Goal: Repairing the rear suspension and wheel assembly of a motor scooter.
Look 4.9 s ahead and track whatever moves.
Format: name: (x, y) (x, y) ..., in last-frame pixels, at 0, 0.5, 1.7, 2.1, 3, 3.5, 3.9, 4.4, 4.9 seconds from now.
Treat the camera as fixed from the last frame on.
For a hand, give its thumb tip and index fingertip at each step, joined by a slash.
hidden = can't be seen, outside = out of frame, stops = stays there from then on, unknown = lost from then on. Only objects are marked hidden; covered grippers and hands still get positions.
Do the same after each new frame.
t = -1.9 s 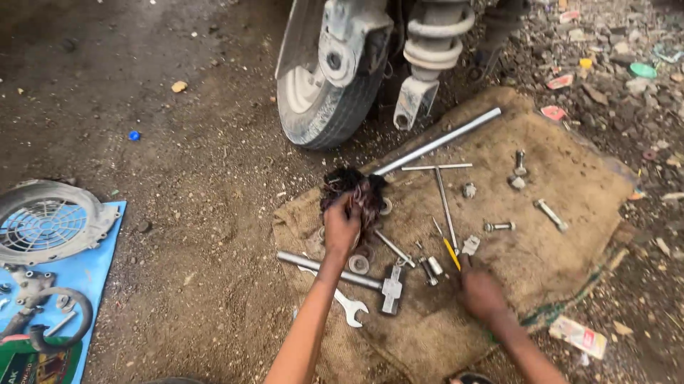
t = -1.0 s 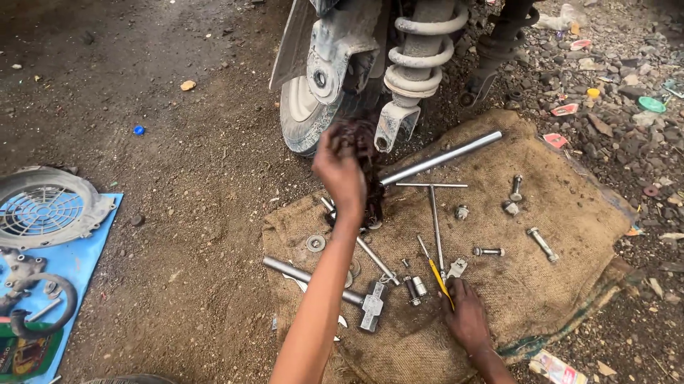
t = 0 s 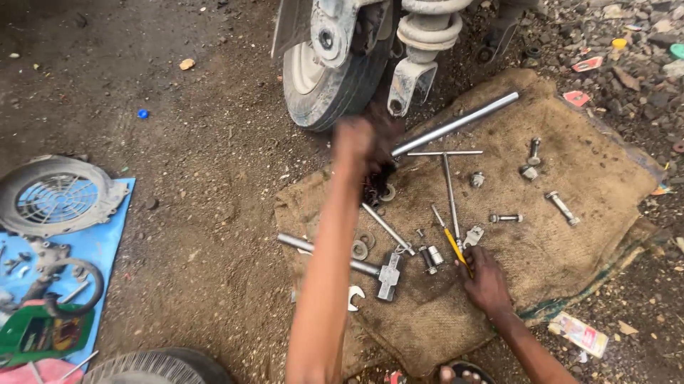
dark maroon stringy rag: (378, 155) (376, 129) (373, 102) (365, 99) (346, 143) (387, 124) (389, 81) (407, 189) (446, 179)
yellow-shaft screwdriver with green handle: (461, 257) (467, 253) (473, 254) (469, 253) (467, 261) (464, 260) (464, 259) (472, 240) (416, 118)
left hand: (369, 130)/(370, 125) (332, 54)/(341, 45) (415, 74)/(372, 39) (390, 55)/(377, 44) (357, 108)/(362, 101) (363, 28)/(374, 19) (350, 24)/(339, 25) (376, 231)/(369, 200) (339, 212)/(332, 204)
right hand: (458, 265)/(466, 260) (466, 257)/(473, 255) (470, 258)/(473, 256) (467, 261)/(472, 258) (465, 261)/(471, 256) (464, 263)/(471, 259) (465, 263)/(468, 258) (468, 255)/(467, 245) (390, 135)/(385, 107)

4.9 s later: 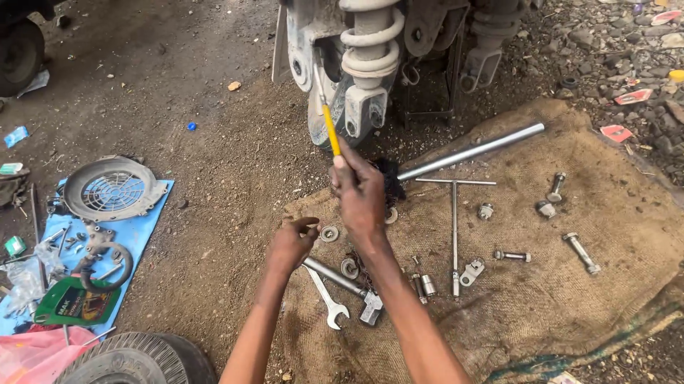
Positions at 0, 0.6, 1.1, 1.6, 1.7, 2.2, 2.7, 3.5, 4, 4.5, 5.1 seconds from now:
dark maroon stringy rag: (387, 192) (387, 192) (321, 159) (298, 103) (304, 87) (340, 149) (321, 90) (338, 188) (368, 143) (359, 145) (372, 153)
yellow-shaft screwdriver with green handle: (335, 144) (389, 291) (379, 277) stops
left hand: (318, 227)/(316, 219) (318, 259)/(314, 269) (330, 269)/(311, 248) (329, 272)/(313, 253) stops
right hand: (333, 159)/(333, 133) (376, 260)/(384, 245) (338, 154)/(342, 136) (283, 123)/(331, 83) (289, 110)/(339, 70) (302, 133)/(292, 123) (311, 126)/(320, 112) (346, 170)/(346, 168) (421, 46)/(422, 22) (358, 61)/(370, 46) (432, 55)/(415, 47)

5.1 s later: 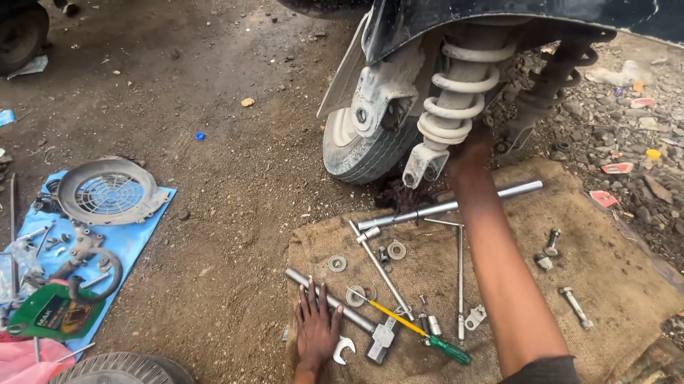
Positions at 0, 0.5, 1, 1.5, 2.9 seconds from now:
dark maroon stringy rag: (408, 195) (394, 187) (378, 239) (421, 264) hidden
right hand: (478, 113)/(461, 103) (485, 110)/(469, 99) (395, 257)/(397, 253) (463, 275)/(478, 252) (453, 155)/(455, 152)

